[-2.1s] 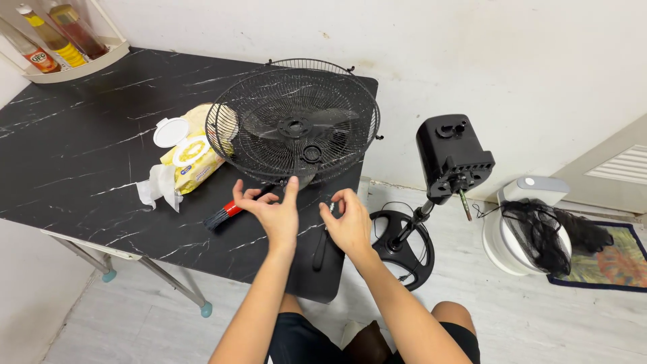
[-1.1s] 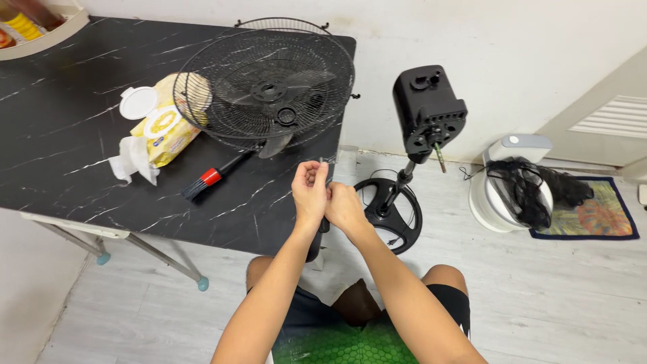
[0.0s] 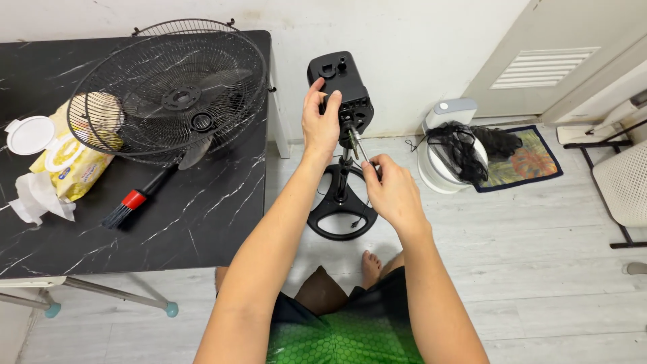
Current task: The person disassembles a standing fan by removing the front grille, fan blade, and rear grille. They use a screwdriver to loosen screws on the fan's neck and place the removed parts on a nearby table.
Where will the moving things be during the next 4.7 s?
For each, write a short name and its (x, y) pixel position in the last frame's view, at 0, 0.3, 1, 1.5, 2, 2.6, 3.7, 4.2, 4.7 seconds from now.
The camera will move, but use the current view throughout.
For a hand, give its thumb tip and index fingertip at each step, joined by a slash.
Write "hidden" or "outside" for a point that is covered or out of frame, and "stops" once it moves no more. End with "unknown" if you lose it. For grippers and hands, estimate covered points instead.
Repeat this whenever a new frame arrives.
black-handled screwdriver: (372, 168) (370, 166) (366, 161) (363, 156) (371, 161) (365, 159) (368, 158) stops
left hand: (336, 96)/(332, 112) (337, 96)/(333, 115) (355, 87)/(358, 91) (356, 86)/(357, 86) (356, 86)/(358, 86) (356, 88)/(361, 96) (360, 134)/(359, 150) (361, 133)/(376, 141) (360, 129)/(373, 137)
right hand: (365, 166)/(370, 169) (362, 164)/(367, 167) (360, 161)/(365, 161) (357, 155)/(361, 155) (378, 158)/(359, 156) (361, 154)/(355, 155) (361, 159)/(370, 158) (383, 160)/(369, 169) (382, 158)/(360, 163)

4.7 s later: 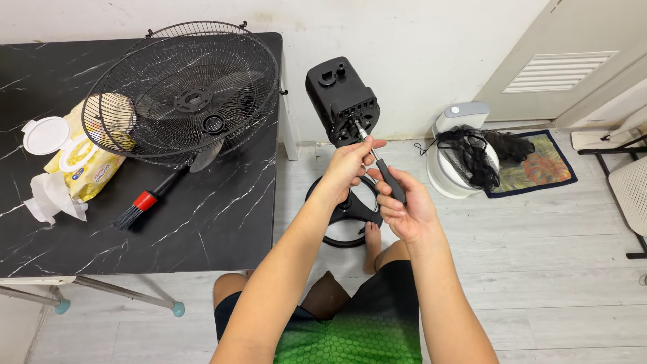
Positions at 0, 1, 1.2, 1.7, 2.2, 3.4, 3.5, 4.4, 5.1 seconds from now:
left hand: (372, 136)/(384, 145) (366, 136)/(384, 143) (371, 137)/(382, 150) (362, 138)/(360, 145) (357, 139)/(353, 128) (357, 135)/(357, 137) (357, 135)/(357, 135) (357, 124)/(359, 133) (359, 122)/(360, 126)
right hand: (393, 166)/(371, 171) (390, 164)/(374, 171) (382, 164)/(371, 173) (380, 163)/(369, 170) (378, 162)/(378, 174) (367, 156)/(372, 169) (371, 149)/(368, 167) (361, 150)/(373, 159) (364, 154)/(379, 165)

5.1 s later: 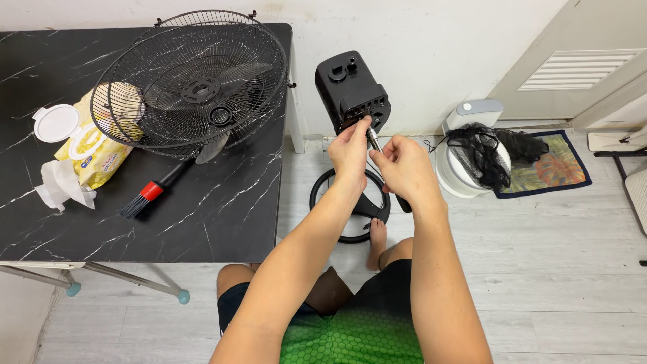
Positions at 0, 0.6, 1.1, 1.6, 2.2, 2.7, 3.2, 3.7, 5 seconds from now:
black-handled screwdriver: (386, 166) (389, 166) (396, 163) (386, 129) (337, 164) (261, 179) (240, 188) (249, 192) (362, 171)
small silver screw: hidden hidden (364, 121) (363, 123) (318, 151) (239, 178) (221, 175) stops
left hand: (366, 116)/(367, 120) (364, 120)/(366, 124) (365, 123)/(363, 124) (364, 133)/(361, 125) (316, 168)/(312, 148) (235, 189)/(230, 177) (214, 182)/(212, 177) (219, 182)/(213, 172) (337, 111)/(325, 107)
right hand: (370, 151)/(384, 163) (376, 153)/(390, 164) (379, 148)/(390, 157) (366, 119)/(370, 128) (317, 156)/(320, 157) (238, 179)/(238, 185) (222, 187)/(222, 183) (232, 189)/(234, 186) (356, 173)/(349, 167)

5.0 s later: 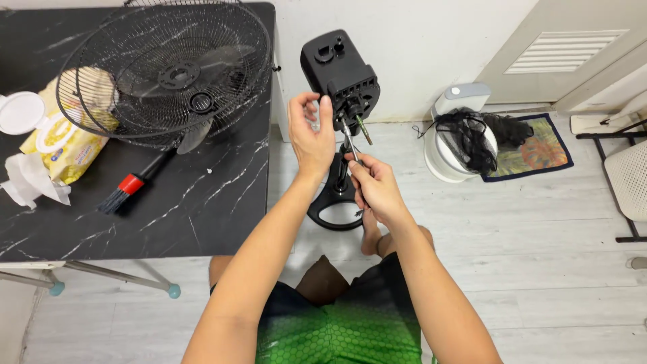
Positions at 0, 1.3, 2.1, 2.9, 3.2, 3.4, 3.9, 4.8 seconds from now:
left hand: (330, 99)/(318, 95) (365, 63)/(354, 58) (363, 66)/(354, 60) (364, 64)/(353, 59) (364, 65)/(353, 59) (364, 65)/(353, 61) (364, 67)/(353, 61) (352, 70)/(375, 68)
right hand: (352, 163)/(344, 158) (352, 165)/(345, 161) (366, 159)/(348, 160) (367, 158)/(348, 159) (368, 158)/(349, 159) (368, 159)/(349, 160) (363, 160)/(352, 168) (358, 151)/(346, 155)

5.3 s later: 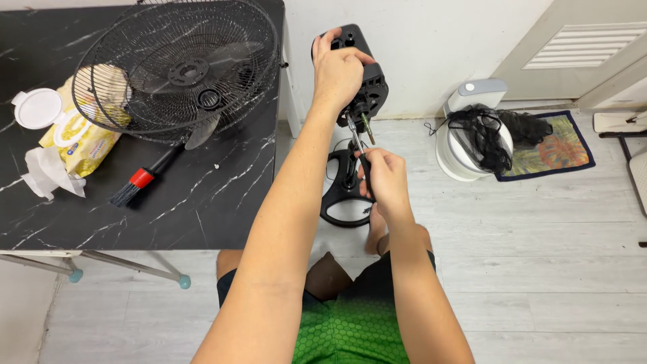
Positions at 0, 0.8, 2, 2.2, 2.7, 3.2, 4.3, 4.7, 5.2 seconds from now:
left hand: (349, 57)/(372, 65) (359, 133)/(361, 141) (355, 130)/(362, 141) (353, 129)/(364, 140) (349, 130)/(361, 140) (343, 115)/(345, 129) (346, 120)/(357, 121) (343, 115)/(347, 126) (344, 113)/(344, 130)
right hand: (368, 155)/(355, 159) (358, 150)/(358, 151) (360, 148)/(346, 156) (358, 149)/(346, 154) (354, 147)/(343, 153) (354, 140)/(346, 149) (365, 149)/(346, 160) (358, 143)/(355, 154) (359, 145)/(346, 147)

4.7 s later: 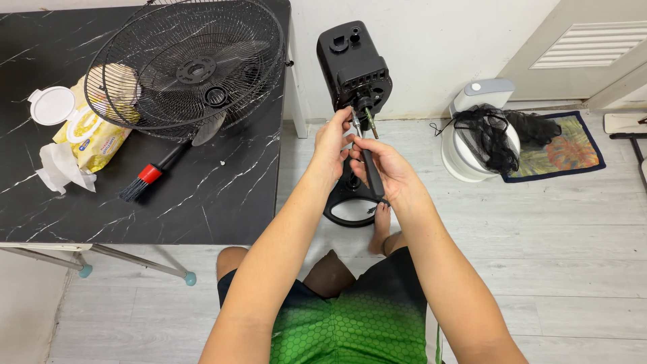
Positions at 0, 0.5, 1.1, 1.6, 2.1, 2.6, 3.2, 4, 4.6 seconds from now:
black-handled screwdriver: (365, 153) (362, 155) (364, 159) (363, 156) (364, 155) (367, 154) (360, 155) (353, 159) (361, 157)
right hand: (363, 137)/(359, 147) (363, 138)/(351, 140) (359, 140)/(356, 144) (359, 138)/(351, 140) stops

